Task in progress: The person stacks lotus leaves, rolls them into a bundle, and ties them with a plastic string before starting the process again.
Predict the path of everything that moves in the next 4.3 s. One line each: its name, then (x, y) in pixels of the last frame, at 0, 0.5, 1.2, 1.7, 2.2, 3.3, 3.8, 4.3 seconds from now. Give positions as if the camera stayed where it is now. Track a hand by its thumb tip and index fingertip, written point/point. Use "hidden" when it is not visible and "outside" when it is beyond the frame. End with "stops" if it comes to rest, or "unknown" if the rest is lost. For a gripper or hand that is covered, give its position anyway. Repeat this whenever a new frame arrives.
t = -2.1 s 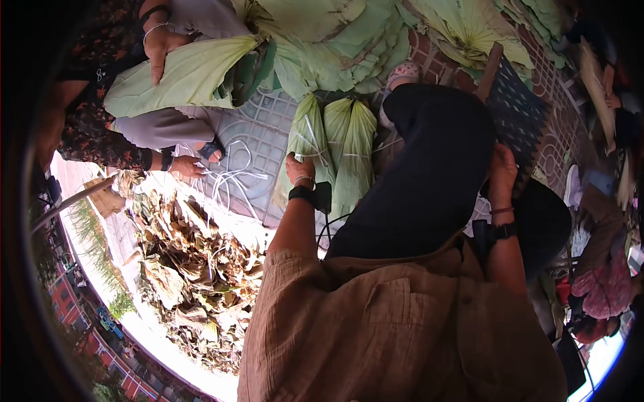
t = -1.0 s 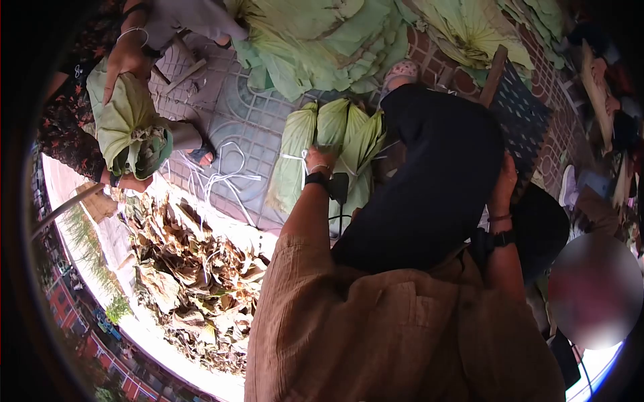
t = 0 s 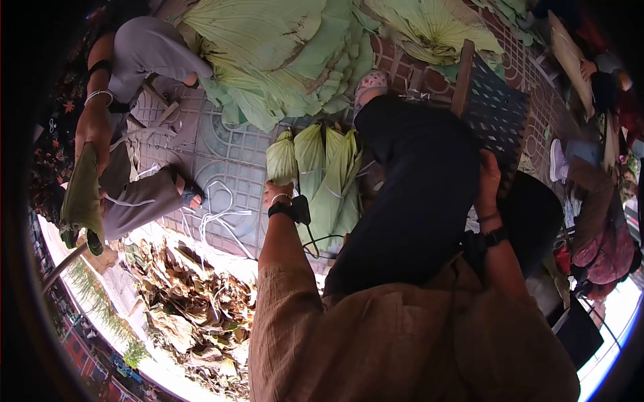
rolled green lotus leaf bundle: (282, 169) (322, 161) (511, 141) (559, 178) (547, 145) (541, 160) (531, 177) (532, 182)
white plastic string: hidden hidden hidden (505, 129) (505, 122) (500, 130) (506, 157) (517, 169)
left hand: (290, 183)/(270, 182) (281, 176)/(273, 176) (448, 120)/(488, 102) (530, 162)/(561, 145) (535, 168)/(526, 148) (525, 182)/(522, 166) (506, 195)/(509, 178) (512, 200)/(512, 181)
right hand: (477, 160)/(478, 151) (475, 161)/(478, 154) (525, 171)/(510, 163) (544, 209)/(533, 177) (534, 185)/(529, 158) (544, 181)/(543, 174) (538, 176)/(533, 181) (555, 185)/(551, 191)

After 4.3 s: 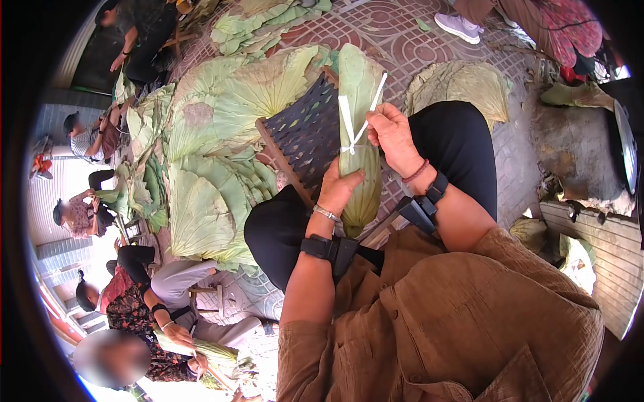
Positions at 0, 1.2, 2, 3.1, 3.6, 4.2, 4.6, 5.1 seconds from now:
rolled green lotus leaf bundle: (359, 139) (305, 136) (320, 137) (323, 132) (289, 148) (311, 142) (326, 130) (329, 121)
white plastic string: (354, 141) (304, 140) (256, 268) hidden hidden hidden hidden hidden
left hand: (363, 172)/(357, 156) (298, 152)/(299, 158) (251, 310)/(255, 315) (267, 193)/(267, 182) (319, 159)/(310, 147) (313, 157)/(310, 143) (324, 158)/(301, 151) (317, 164)/(296, 155)
right hand: (367, 114)/(372, 122) (339, 162)/(337, 149) (338, 153)/(334, 142) (339, 153)/(340, 141) (338, 160)/(336, 143) (343, 167)/(336, 137) (366, 125)/(357, 123) (368, 120)/(356, 119)

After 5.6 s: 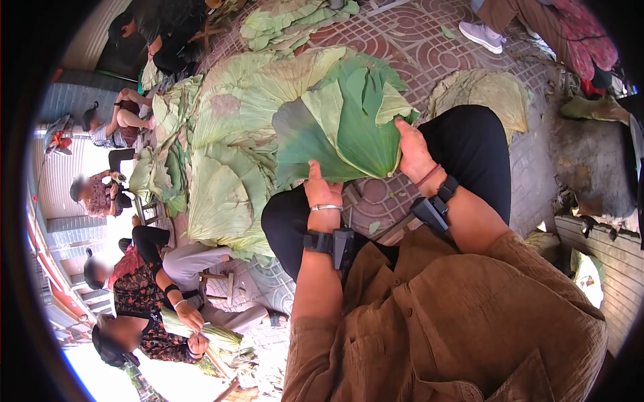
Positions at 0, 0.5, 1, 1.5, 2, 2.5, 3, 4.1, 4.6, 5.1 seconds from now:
rolled green lotus leaf bundle: (347, 123) (342, 121) (341, 123) (363, 118) (343, 127) (283, 125) (192, 162) (226, 235) stops
left hand: (311, 160)/(320, 157) (359, 163)/(347, 149) (349, 180)/(343, 161) (351, 185)/(345, 161) (347, 183)/(346, 167) (258, 145)/(253, 138) (190, 212)/(196, 217) (312, 280)/(308, 281) (343, 262)/(331, 262) (325, 273)/(320, 269)
right hand: (398, 117)/(385, 116) (387, 124)/(378, 121) (399, 129)/(406, 102) (419, 107)/(414, 107) (421, 106)/(413, 105) (433, 96)/(405, 104) (393, 107)/(379, 121) (376, 129)/(373, 133) (375, 130)/(373, 133) (374, 133)/(373, 133)

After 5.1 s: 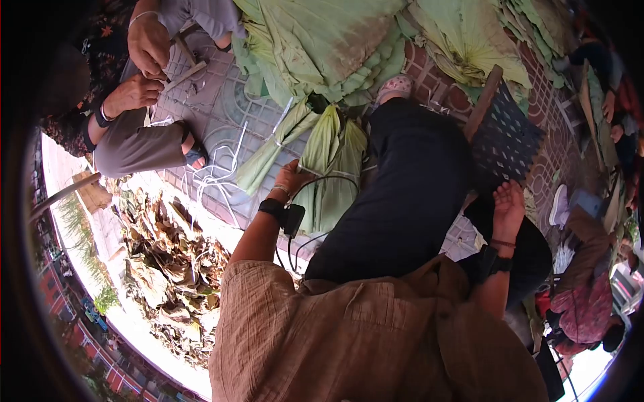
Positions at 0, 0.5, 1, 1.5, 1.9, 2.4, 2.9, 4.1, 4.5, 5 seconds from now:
lotus leaf bundle with brown inner leaf: (344, 171) (344, 171) (344, 171) (335, 149) (343, 204) (230, 123) (156, 3) (553, 248) (570, 273) (594, 259)
tied lotus leaf bundle: (318, 161) (279, 173) stops
white plastic string: hidden (318, 157) (318, 157) (303, 142) (286, 123) (249, 85) hidden (570, 224) (550, 198) (542, 175)
left hand: (314, 176)/(309, 165) (334, 176)/(326, 162) (345, 177)/(330, 172) (353, 175)/(336, 165) (326, 146)/(320, 137) (231, 100)/(224, 85) unknown
right hand: (516, 187)/(512, 181) (514, 187)/(511, 181) (512, 187)/(510, 180) (511, 186)/(510, 180) (510, 189)/(508, 183) (515, 191)/(514, 184) (524, 203)/(522, 196) (563, 257)/(551, 231) (532, 233)/(540, 214) (517, 216)/(534, 205)

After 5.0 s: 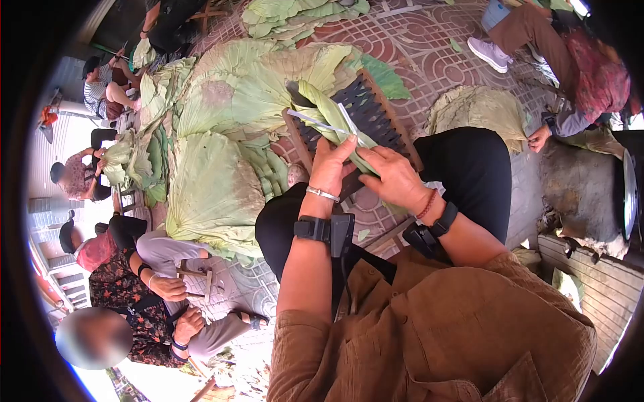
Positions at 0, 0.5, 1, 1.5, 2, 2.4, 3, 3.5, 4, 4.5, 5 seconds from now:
lotus leaf bundle with brown inner leaf: (347, 136) (378, 163) (383, 167) (371, 165) (372, 151) (368, 151) (382, 149) (365, 171) (365, 171) (365, 163) (353, 145)
white plastic string: (342, 129) (371, 148) (383, 149) (373, 143) (361, 139) (337, 138) (269, 153) (207, 247) hidden hidden hidden
left hand: (347, 134)/(345, 133) (371, 157)/(370, 142) (374, 159)/(374, 146) (359, 155)/(359, 143) (358, 147)/(347, 136) (331, 144)/(332, 142) (261, 154)/(272, 145) (195, 264)/(201, 254) (256, 351)/(263, 349) (240, 280)/(236, 274) (327, 156)/(314, 143)
right hand: (366, 173)/(363, 150) (387, 143)/(388, 142) (408, 126)/(411, 134) (423, 113)/(420, 119) (380, 157)/(376, 147) (379, 161)/(376, 147) (395, 141)/(390, 129) (372, 159)/(371, 149) (371, 159)/(371, 149) (373, 158)/(371, 144) (369, 158)/(363, 138)

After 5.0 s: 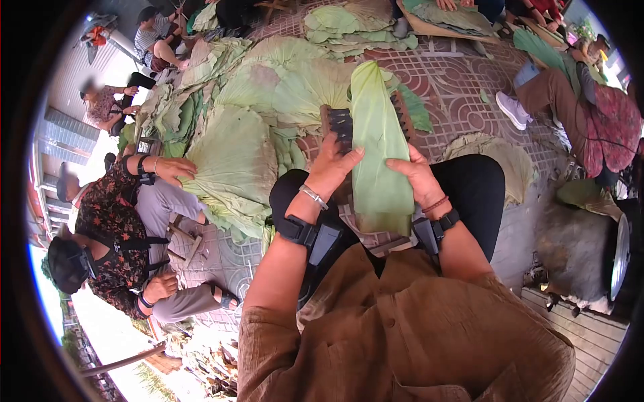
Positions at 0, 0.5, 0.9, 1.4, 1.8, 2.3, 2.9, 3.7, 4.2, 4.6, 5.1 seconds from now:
lotus leaf bundle with brown inner leaf: (379, 149) (396, 119) (375, 123) (369, 130) (371, 138) (377, 137) (384, 140) (375, 138) (374, 134) (363, 129) (368, 137)
left hand: (358, 150)/(347, 138) (369, 142)/(370, 128) (394, 150)/(399, 129) (380, 158)/(371, 156) (359, 155)/(354, 152) (368, 161)/(344, 147) (361, 169)/(345, 144) (344, 182)/(328, 161) (361, 145)/(349, 126) (389, 144)/(388, 137) (377, 175)/(370, 152)
right hand: (390, 162)/(389, 145) (422, 147)/(435, 120) (404, 167)/(413, 157) (384, 178)/(396, 158) (402, 159)/(412, 149) (404, 164)/(409, 150) (417, 156)/(418, 150) (432, 150)/(435, 139) (428, 154)/(434, 133) (412, 159)/(409, 135) (434, 147)/(444, 126)

